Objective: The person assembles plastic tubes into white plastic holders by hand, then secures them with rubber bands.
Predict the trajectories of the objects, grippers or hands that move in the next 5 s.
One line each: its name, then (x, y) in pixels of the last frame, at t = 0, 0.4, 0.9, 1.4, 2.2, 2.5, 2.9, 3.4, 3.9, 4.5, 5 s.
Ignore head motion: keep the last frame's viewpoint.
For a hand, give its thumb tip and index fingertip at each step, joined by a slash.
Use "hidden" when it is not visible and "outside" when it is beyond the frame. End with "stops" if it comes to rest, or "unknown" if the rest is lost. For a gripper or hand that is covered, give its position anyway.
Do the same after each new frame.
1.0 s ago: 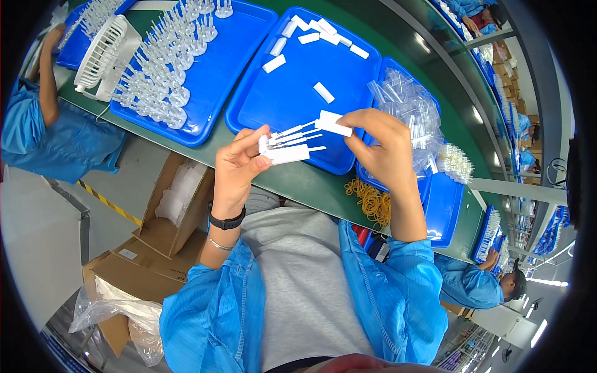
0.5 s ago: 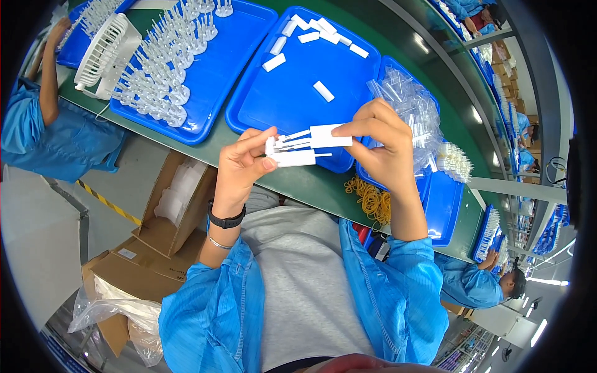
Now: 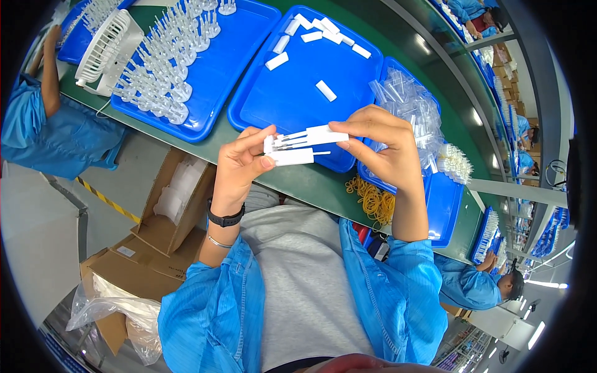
white plastic holder with prongs: (285, 149) (285, 149) (295, 156) (297, 145) (284, 140) (288, 144) (289, 144) (294, 152) (295, 150) (272, 138) (276, 137)
small white plastic sleeve: (327, 134) (327, 136) (301, 149) (299, 139) hidden hidden hidden hidden hidden hidden hidden
small white plastic sleeve: (326, 90) (326, 90) (326, 90) (326, 91) (333, 125) (327, 129) (321, 129) (297, 144) (295, 141) hidden hidden
small white plastic sleeve: (277, 61) (277, 61) (277, 61) (277, 61) (277, 61) (277, 61) (277, 61) (277, 61) (277, 61) (311, 92) (323, 119)
left hand: (275, 162)/(273, 127) (275, 162)/(272, 127) (285, 169)/(283, 133) (281, 157)/(284, 130) (270, 148)/(266, 119) (275, 153)/(270, 121) (279, 155)/(273, 125) (283, 163)/(281, 130) (278, 158)/(282, 131) (257, 142)/(257, 120) (269, 154)/(255, 124)
right hand: (344, 144)/(336, 127) (344, 150)/(337, 132) (320, 159)/(314, 137) (330, 99)/(333, 83) (346, 133)/(344, 121) (340, 137)/(337, 124) (337, 137)/(336, 127) (316, 154)/(313, 147) (293, 73)/(282, 55) (319, 93)/(308, 80) (333, 121)/(334, 108)

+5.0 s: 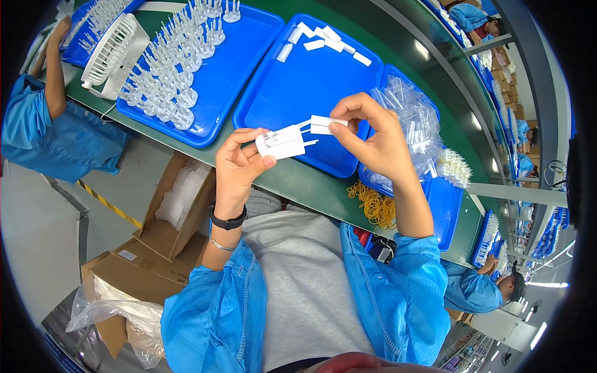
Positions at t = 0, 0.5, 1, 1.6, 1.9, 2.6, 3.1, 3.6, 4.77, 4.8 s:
white plastic holder with prongs: (280, 144) (280, 146) (282, 152) (295, 162) (292, 158) (293, 151) (282, 147) (271, 134) (286, 152) (287, 153)
small white plastic sleeve: (327, 126) (322, 135) (309, 144) (295, 156) (292, 153) (294, 148) hidden hidden hidden hidden
small white plastic sleeve: (285, 52) (285, 52) (285, 52) (285, 52) (285, 52) (285, 52) (289, 60) (309, 88) (289, 140) (289, 141)
left hand: (273, 160)/(260, 130) (273, 163)/(260, 133) (275, 165)/(267, 138) (289, 175)/(283, 146) (285, 169)/(279, 141) (286, 164)/(277, 137) (260, 145)/(266, 134) (256, 148)/(252, 122) (276, 163)/(268, 132) (277, 164)/(271, 133)
right hand: (335, 128)/(336, 115) (331, 133)/(334, 122) (328, 144)/(327, 140) (309, 154)/(301, 145) (309, 158)/(302, 143) (302, 113)/(293, 96) (297, 64)/(292, 58) (316, 94)/(316, 86) (326, 152)/(304, 142) (326, 154)/(304, 144)

